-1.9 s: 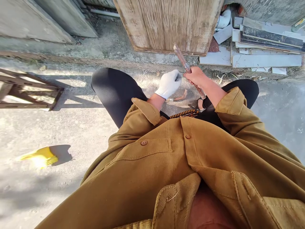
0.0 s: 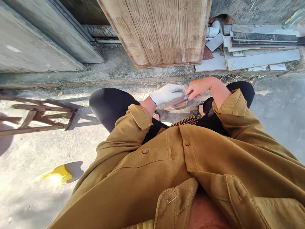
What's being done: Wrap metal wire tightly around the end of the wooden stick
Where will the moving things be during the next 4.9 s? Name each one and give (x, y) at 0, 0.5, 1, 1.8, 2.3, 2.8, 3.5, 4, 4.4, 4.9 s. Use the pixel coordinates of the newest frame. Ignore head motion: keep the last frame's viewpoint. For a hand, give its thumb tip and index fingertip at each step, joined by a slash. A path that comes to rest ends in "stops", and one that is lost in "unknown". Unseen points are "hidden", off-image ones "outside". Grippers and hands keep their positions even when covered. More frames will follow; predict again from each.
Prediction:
straight wooden stick: (185, 99) (190, 65) (184, 79) (188, 77) (189, 76) (183, 90) (183, 102) (188, 69) (186, 102) (192, 63)
thin metal wire: (184, 97) (187, 68) (183, 80) (183, 96) (189, 78) (183, 89) (183, 100) (186, 72) (185, 100) (190, 66)
left hand: (181, 93)/(184, 95) (180, 92)/(183, 94) (174, 85)/(176, 86) (170, 83)/(173, 85) (181, 96)/(182, 98) (173, 86)/(175, 87) (173, 89)/(176, 90) (181, 92)/(182, 94) (179, 95)/(180, 97) (183, 93)/(182, 94)
right hand: (188, 101)/(191, 98) (185, 71)/(191, 72) (183, 85)/(187, 83) unknown

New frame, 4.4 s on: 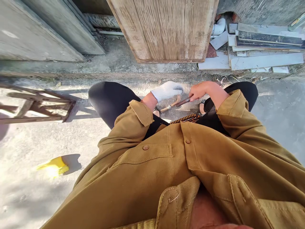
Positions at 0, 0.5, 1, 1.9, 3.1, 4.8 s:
straight wooden stick: (187, 100) (196, 60) (184, 98) (190, 96) (184, 77) (184, 101)
thin metal wire: (186, 98) (194, 64) (183, 96) (188, 95) (184, 78) (183, 98)
left hand: (181, 92)/(181, 94) (185, 91)/(184, 92) (178, 82)/(178, 84) (178, 82)/(175, 85) (178, 81)/(178, 84) (173, 83)/(175, 84)
right hand: (192, 100)/(196, 99) (194, 66)/(197, 71) (188, 99)/(192, 98) (195, 98)/(199, 98) (183, 85)/(188, 85) (189, 102)/(193, 102)

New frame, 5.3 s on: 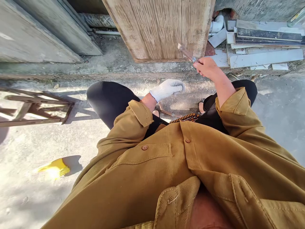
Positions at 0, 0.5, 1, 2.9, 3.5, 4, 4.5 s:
straight wooden stick: (193, 59) (184, 98) (200, 56) (184, 71) (184, 78) (189, 90) (187, 60)
thin metal wire: (192, 64) (184, 96) (196, 56) (182, 74) (185, 80) (187, 91) (185, 66)
left hand: (183, 90)/(184, 93) (176, 85)/(176, 87) (185, 91)/(184, 92) unknown
right hand: (193, 65)/(196, 70) (190, 100)/(194, 99) (196, 54)/(197, 61) (186, 74)/(186, 78) (185, 85)/(191, 87) (192, 92)/(194, 93) (185, 67)/(191, 72)

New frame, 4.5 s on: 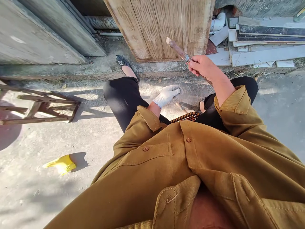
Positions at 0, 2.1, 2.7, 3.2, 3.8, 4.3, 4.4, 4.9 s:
straight wooden stick: (186, 58) hidden (179, 39) (171, 67) (184, 69) (176, 43) (179, 43) (178, 89)
thin metal wire: (185, 64) (183, 93) (178, 43) (172, 69) (182, 69) (176, 49) (178, 49) (178, 86)
left hand: (181, 92)/(181, 93) (172, 88)/(173, 91) (177, 72)/(175, 74) (170, 70)/(170, 72) (173, 79)/(174, 82) (174, 75)/(174, 78) (177, 80)/(177, 83) (169, 75)/(169, 79)

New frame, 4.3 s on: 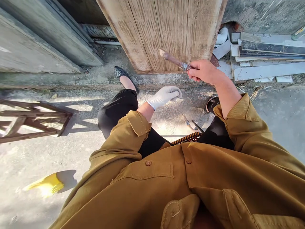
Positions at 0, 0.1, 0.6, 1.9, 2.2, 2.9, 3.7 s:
straight wooden stick: (184, 66) (186, 64) (184, 109) (188, 70) (187, 78) (182, 78) (183, 76)
thin metal wire: (183, 70) (186, 70) (184, 106) (187, 75) (187, 81) (183, 80) (184, 80)
left hand: (179, 94)/(180, 97) (183, 100)/(183, 103) (175, 95)/(175, 98) (184, 102)/(184, 105) (179, 100)/(180, 104) (177, 92)/(179, 95) (180, 94)/(181, 98)
right hand: (184, 75)/(186, 80) (186, 72)/(188, 77) (192, 108)/(194, 109) (189, 76)/(192, 82) (190, 82)/(192, 84) (180, 84)/(190, 87) (183, 84)/(189, 86)

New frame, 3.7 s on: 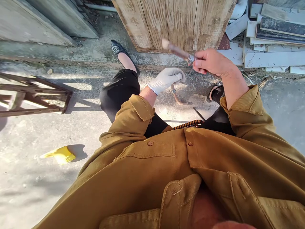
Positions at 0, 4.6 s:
straight wooden stick: (189, 58) (195, 81)
thin metal wire: (190, 62) (194, 80)
right hand: (189, 67)/(194, 70) (195, 78)/(203, 75)

